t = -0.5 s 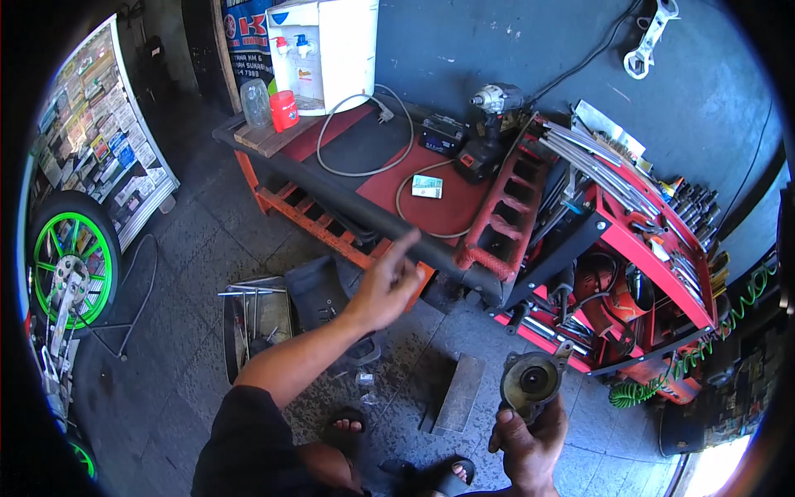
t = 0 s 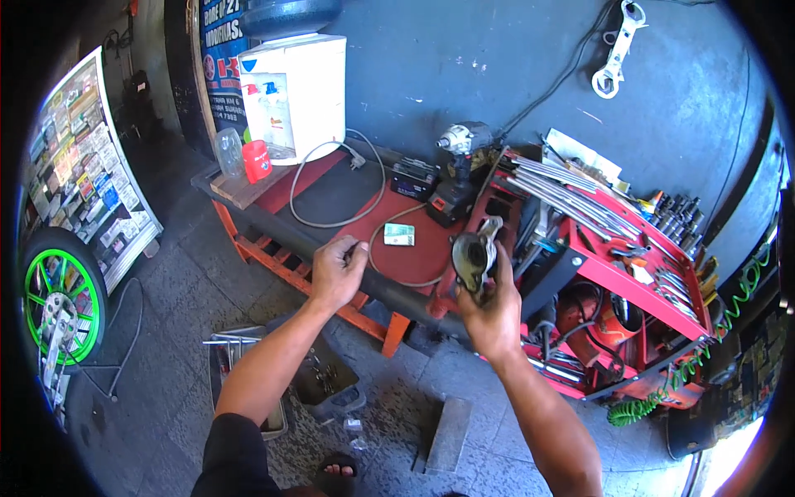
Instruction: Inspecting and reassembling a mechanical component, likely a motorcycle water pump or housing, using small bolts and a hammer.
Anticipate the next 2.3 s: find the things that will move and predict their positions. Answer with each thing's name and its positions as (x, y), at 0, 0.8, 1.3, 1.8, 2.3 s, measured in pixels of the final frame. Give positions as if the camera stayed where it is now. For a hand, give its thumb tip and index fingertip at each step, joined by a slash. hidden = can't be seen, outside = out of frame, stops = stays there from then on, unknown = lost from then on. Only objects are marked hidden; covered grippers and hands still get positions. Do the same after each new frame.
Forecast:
extension socket with grey cord: hidden hidden (359, 190) (306, 203) (330, 203)
left hand: (364, 244)/(362, 250) (461, 160)/(460, 150) (363, 207)/(338, 186) (317, 216)/(286, 212) (340, 189)/(318, 187)

